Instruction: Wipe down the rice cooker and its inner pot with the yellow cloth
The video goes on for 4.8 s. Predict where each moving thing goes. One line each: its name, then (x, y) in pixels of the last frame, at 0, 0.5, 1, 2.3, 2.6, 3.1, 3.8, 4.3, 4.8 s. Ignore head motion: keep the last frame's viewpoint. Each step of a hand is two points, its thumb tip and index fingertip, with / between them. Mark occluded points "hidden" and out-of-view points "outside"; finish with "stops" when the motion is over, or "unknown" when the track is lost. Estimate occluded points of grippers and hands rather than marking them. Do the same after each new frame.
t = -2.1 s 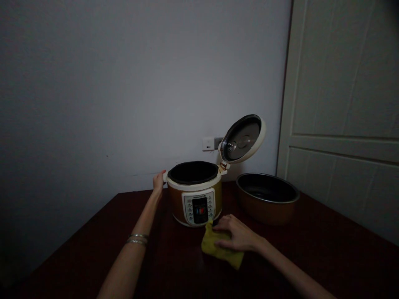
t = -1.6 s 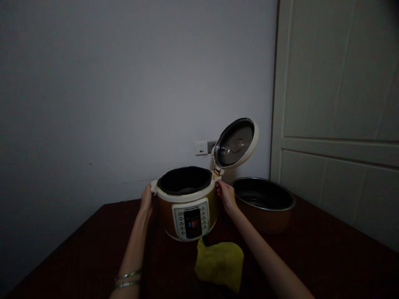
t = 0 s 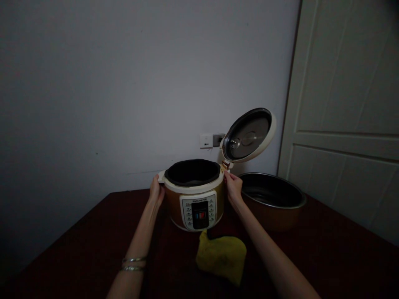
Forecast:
orange and white rice cooker: (195, 197) (200, 204) stops
orange inner pot with dark lining: (272, 201) (272, 201) (272, 201) (281, 205) (293, 223) (273, 288) outside outside outside
left hand: (161, 175)/(164, 172) (156, 172)/(157, 171) (185, 183)/(194, 183) (252, 193)/(255, 200) (256, 209)/(251, 210) (206, 248)/(205, 245) (142, 275)/(146, 256) (142, 282)/(145, 259) (148, 283)/(151, 259)
right hand: (224, 170)/(224, 178) (227, 191)/(224, 187) (259, 242)/(248, 237) (311, 195)/(307, 199) (329, 207)/(322, 199) (328, 260)/(301, 220) outside/(238, 254) (249, 254)/(238, 251) (251, 264)/(243, 261)

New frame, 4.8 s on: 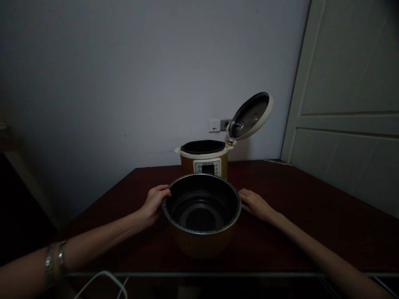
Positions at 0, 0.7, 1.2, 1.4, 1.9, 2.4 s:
orange inner pot with dark lining: (202, 213) (215, 211) stops
yellow cloth: hidden (266, 181) (271, 168) (249, 166) (234, 156) (236, 165)
left hand: (173, 196)/(173, 189) (185, 193)/(186, 187) (181, 171)/(179, 172) (208, 161)/(210, 149) (233, 154)/(232, 154) (233, 157)/(236, 153)
right hand: (239, 203)/(235, 202) (275, 175)/(273, 177) (283, 160)/(280, 161) (260, 152)/(254, 148) (254, 142)/(242, 146) (241, 163)/(240, 159)

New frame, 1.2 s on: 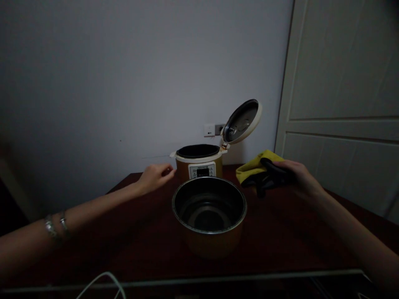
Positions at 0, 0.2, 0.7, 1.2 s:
yellow cloth: (262, 171) (240, 169) (226, 160) (229, 167)
left hand: (175, 175)/(173, 176) (201, 164)/(203, 153) (225, 157)/(224, 158) (224, 160)/(228, 157)
right hand: (271, 162)/(269, 164) (249, 156)/(244, 152) (244, 146)/(233, 150) (232, 166)/(232, 162)

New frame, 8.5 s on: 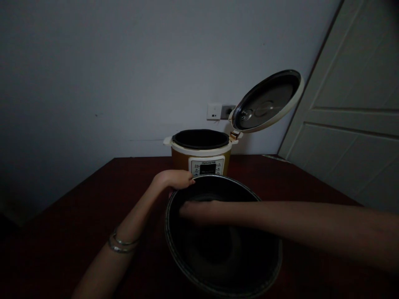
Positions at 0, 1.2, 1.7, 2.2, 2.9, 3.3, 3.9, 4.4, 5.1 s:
orange inner pot with dark lining: (221, 236) (221, 235) (222, 234) (221, 233) (215, 229) (216, 232) (235, 267) (239, 261) (234, 252)
yellow cloth: hidden hidden hidden (234, 227) (227, 217) (223, 211) (231, 199) (251, 212) (198, 283)
left hand: (196, 183)/(188, 188) (196, 183)/(189, 189) (195, 183)/(189, 188) (194, 185)/(189, 189) (191, 197)/(185, 195) (186, 194)/(184, 190) (202, 197)/(184, 194) (202, 195)/(180, 200) (181, 209)/(182, 210)
right hand: (188, 229)/(182, 225) (210, 218)/(204, 214) (202, 257)/(192, 254) (226, 234)/(220, 227) (224, 226)/(212, 218) (230, 226)/(224, 228) (229, 219)/(225, 220) (245, 230)/(235, 228) outside/(180, 285)

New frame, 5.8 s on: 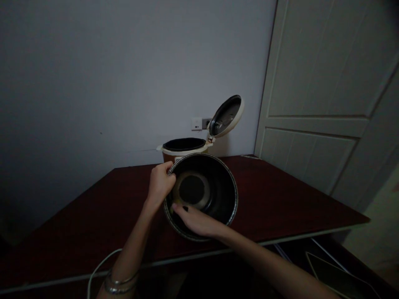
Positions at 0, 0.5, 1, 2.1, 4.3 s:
yellow cloth: (180, 204) (214, 189) hidden (207, 206) (172, 183)
left hand: (171, 176)/(173, 177) (172, 177)/(179, 175) (171, 178)/(176, 177) (175, 175)/(181, 174) (162, 161)/(164, 177)
right hand: (173, 207)/(167, 217) (215, 205)/(214, 203) unknown

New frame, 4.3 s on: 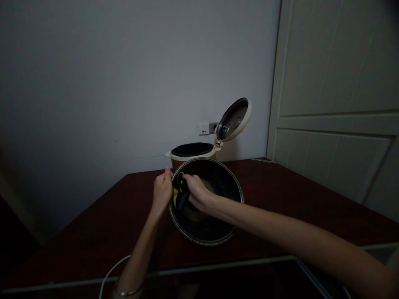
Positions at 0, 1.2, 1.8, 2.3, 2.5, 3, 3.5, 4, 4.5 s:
yellow cloth: (180, 189) (187, 217) (204, 221) (207, 222) (203, 218) (199, 220) (210, 216) (210, 214) (203, 217)
left hand: (170, 168)/(172, 183) (180, 199)/(176, 191) (177, 179)/(178, 166) (183, 172)/(188, 162) (180, 188)/(176, 173) (176, 201)/(173, 187) (175, 188)/(184, 171) (180, 177)/(187, 162) (176, 201)/(176, 186)
right hand: (181, 174)/(177, 175) (188, 240)/(181, 215) (212, 256)/(205, 231) (217, 244)/(206, 232) (213, 244)/(201, 230) (214, 261)/(195, 225) (232, 262)/(207, 223) (218, 254)/(209, 223) (205, 265)/(198, 223)

